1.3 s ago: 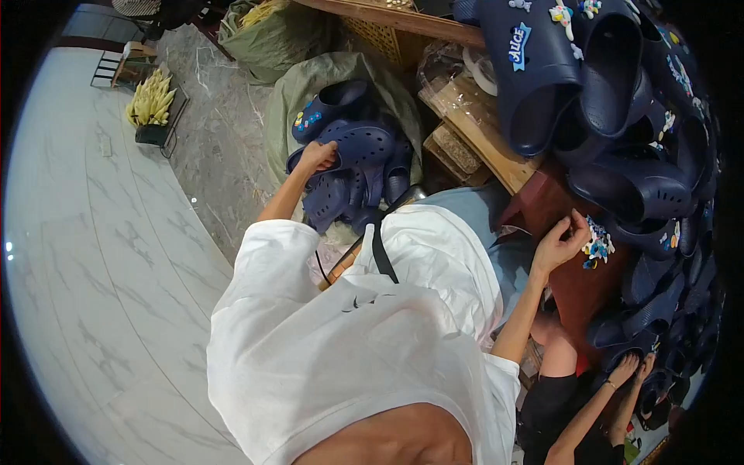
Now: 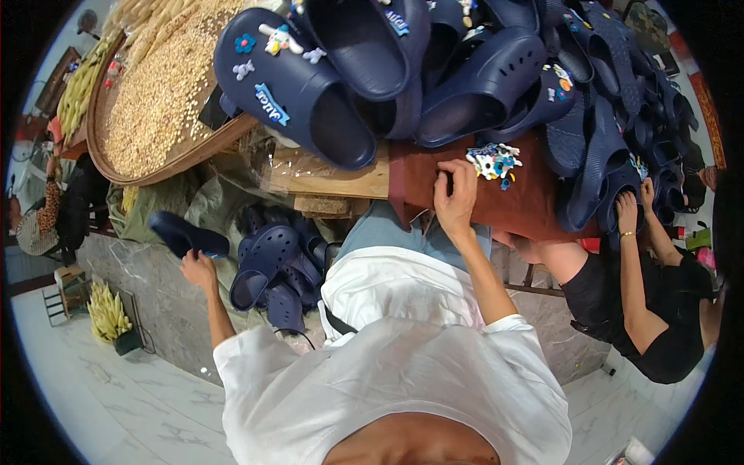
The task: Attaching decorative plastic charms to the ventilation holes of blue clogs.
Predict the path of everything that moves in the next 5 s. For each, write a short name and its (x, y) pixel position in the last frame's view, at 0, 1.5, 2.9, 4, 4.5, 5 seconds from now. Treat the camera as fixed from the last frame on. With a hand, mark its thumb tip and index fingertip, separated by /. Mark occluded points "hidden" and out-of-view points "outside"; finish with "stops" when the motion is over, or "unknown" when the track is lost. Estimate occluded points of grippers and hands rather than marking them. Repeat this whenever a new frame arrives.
navy clog with charms: (188, 236) (403, 223) (429, 170) stops
plain navy clog: (482, 91) (512, 22) (502, 88) (258, 251) (297, 273) (312, 262)
blue flower charm: hidden (429, 193) (447, 111) (450, 103) stops
small gray and pink charm: hidden (414, 201) (439, 120) (443, 115) stops
blue flower charm: hidden (402, 215) (436, 135) (437, 128) stops
blue flower charm: hidden (387, 223) (426, 147) (425, 139) stops
blue flower charm: hidden (428, 250) (468, 167) hidden hidden hidden
yellow ring charm: hidden (450, 227) hidden (473, 131) stops
rainbow charm: hidden (448, 210) (465, 122) (465, 115) stops
left hand: (202, 253)/(194, 251) (359, 232)/(384, 216) (418, 158)/(428, 150) (242, 300)/(231, 254) (286, 293)/(279, 269) (307, 291)/(297, 272)
right hand: (445, 175)/(445, 166) (529, 54)/(533, 58) (525, 103)/(526, 96) (456, 204)/(458, 186) (452, 206)/(449, 193) (457, 208)/(454, 202)

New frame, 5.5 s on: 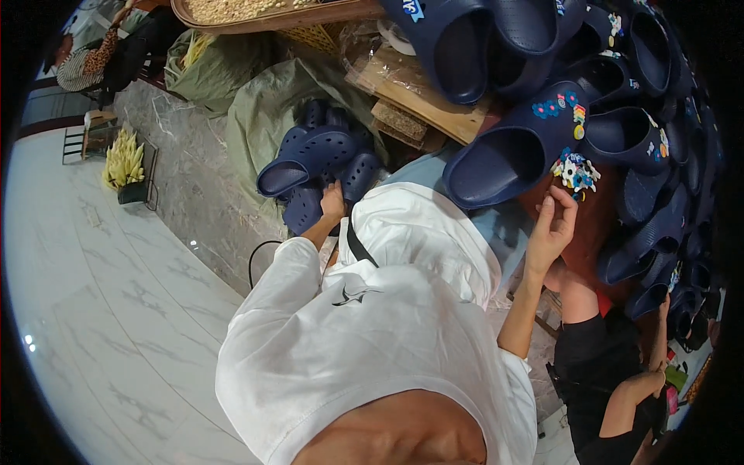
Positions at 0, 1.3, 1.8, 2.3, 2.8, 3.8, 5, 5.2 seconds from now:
navy clog with charms: (517, 145) (521, 134) (513, 146) (503, 156) (499, 155) (506, 156) stops
plain navy clog: (358, 177) (384, 172) stops
blue flower charm: (570, 99) (560, 96) (546, 105) (532, 114) (533, 113) (575, 161) hidden hidden
small gray and pink charm: (560, 101) (552, 99) (538, 109) (526, 120) (525, 118) (525, 114) (529, 123) hidden
blue flower charm: (551, 108) (547, 107) (532, 118) (520, 128) (518, 129) (519, 125) (520, 129) (522, 122)
blue flower charm: (539, 110) (540, 111) (525, 123) (512, 134) (510, 133) (511, 130) (511, 134) (515, 128)
small white oval charm: hidden (550, 166) (538, 179) (528, 190) (526, 189) (527, 186) (526, 189) (530, 183)
small red charm: hidden (556, 162) (545, 174) (535, 185) (532, 184) (534, 180) stops
yellow ring charm: (579, 133) hidden (576, 143) hidden hidden (563, 148) stops
rainbow charm: (579, 114) (580, 115) (567, 124) hidden hidden (557, 127) stops
left hand: (342, 202)/(338, 180) (515, 184)/(522, 160) (536, 136)/(548, 127) (526, 156)/(534, 139) (521, 164)/(530, 145) (520, 160)/(531, 138) (516, 168)/(528, 138) (524, 159)/(534, 138)
right hand: (548, 198)/(550, 189) (570, 119)/(583, 113) (563, 129)/(575, 122) (548, 126)/(556, 114) (546, 123)/(552, 111) (586, 165)/(593, 161) (545, 131)/(551, 128) (582, 152)/(585, 153)

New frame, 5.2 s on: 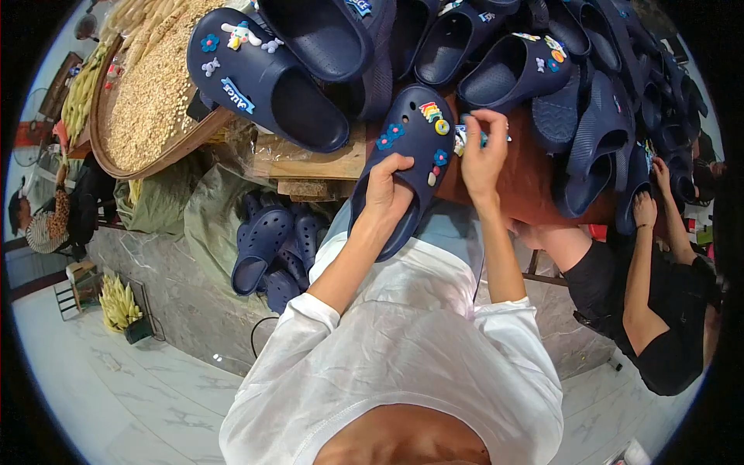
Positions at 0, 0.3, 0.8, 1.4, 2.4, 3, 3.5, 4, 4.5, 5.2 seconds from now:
blue flower charm: (395, 130) (397, 131) (395, 133) (480, 130) hidden hidden hidden hidden hidden hidden
blue flower charm: (385, 142) (385, 142) (383, 141) (385, 142) (382, 141) (493, 142) hidden hidden hidden hidden
small white oval charm: (431, 179) (432, 180) (433, 180) (433, 180) hidden (433, 174) (435, 172) (454, 172) (497, 129) hidden
left hand: (411, 163)/(416, 136) (396, 140)/(402, 132) (398, 147)/(396, 135) (389, 141)/(402, 135) (370, 156)/(379, 146) (424, 170)/(418, 155) (416, 169)/(419, 163) (419, 171)/(421, 164) (420, 168)/(420, 159) (417, 171)/(419, 157)
right hand: (468, 118)/(473, 116) (480, 133)/(483, 126) (398, 134)/(398, 121) (478, 133)/(483, 126) (384, 144)/(389, 132) (484, 144)/(491, 141) (423, 171)/(440, 169) (460, 170)/(458, 168) (498, 133)/(504, 134) (433, 161)/(443, 168)

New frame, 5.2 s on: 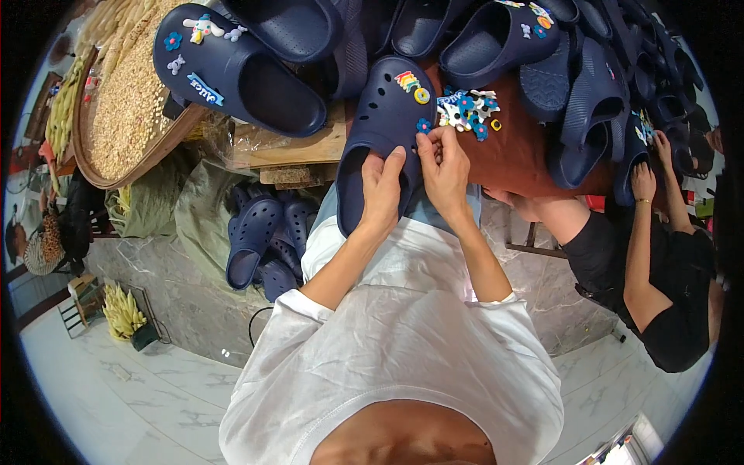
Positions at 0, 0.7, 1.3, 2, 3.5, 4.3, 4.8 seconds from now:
small red charm: (422, 139) (484, 99) hidden hidden hidden hidden hidden
left hand: (401, 148)/(403, 134) (415, 148)/(399, 129) (415, 153)/(404, 125) (404, 143)/(411, 131) (419, 114)/(409, 89) (412, 116)/(403, 89) (416, 108)/(419, 86)
right hand: (417, 136)/(429, 143) (479, 106)/(491, 101) (437, 122)/(443, 119) (413, 98)/(438, 87) (399, 86)/(408, 69) (397, 80)/(412, 68) (409, 76)/(415, 72)

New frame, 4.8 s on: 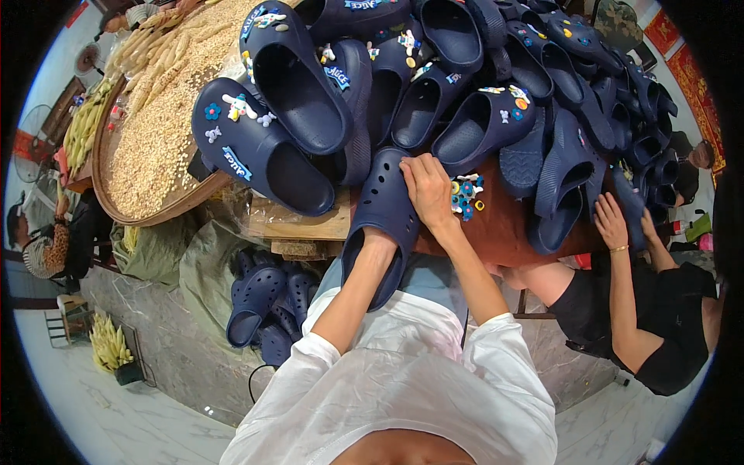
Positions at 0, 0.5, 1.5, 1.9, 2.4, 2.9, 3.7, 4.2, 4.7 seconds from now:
navy clog with charms: (382, 223) (383, 225) (383, 222) (378, 229) (341, 282) (343, 276) (392, 243) (388, 204) hidden
rainbow charm: (407, 164) (406, 165) hidden hidden (430, 183) stops
left hand: (410, 194)/(412, 174) (408, 200)/(402, 173) (404, 213)/(408, 194) (400, 228)/(398, 205) (315, 288)/(324, 270) (334, 278)/(339, 257) (392, 245)/(399, 224) (408, 207)/(402, 185) unknown
right hand: (404, 167)/(409, 163) (398, 166)/(411, 163) (448, 183)/(449, 174) (442, 212)/(443, 204) (446, 210)/(448, 199) (439, 208)/(441, 196) (431, 190)/(431, 178) (457, 231)/(458, 220) (462, 200)/(466, 189)

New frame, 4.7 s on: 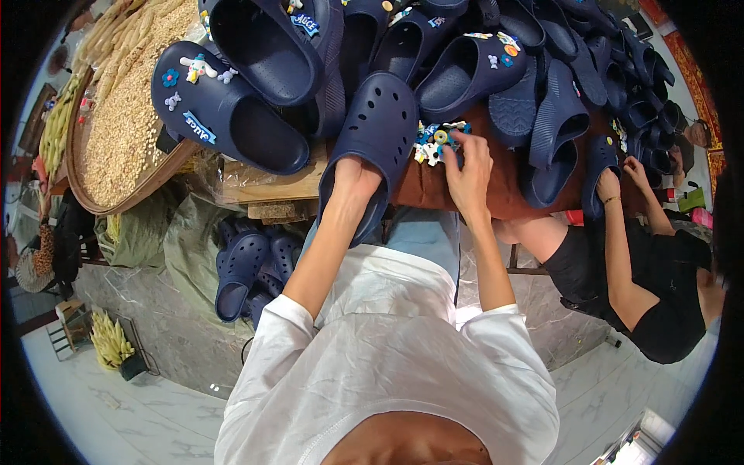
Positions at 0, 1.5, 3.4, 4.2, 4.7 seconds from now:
white puppy charm with blue hat: hidden (393, 145) (381, 158) (386, 140) (383, 131)
white and yellow puppy charm: hidden hidden hidden (425, 153) (406, 188)
right hand: (450, 149)/(453, 137) (412, 136)/(407, 135) (380, 171)/(392, 144) (423, 157)/(433, 146) (409, 192)/(412, 176)

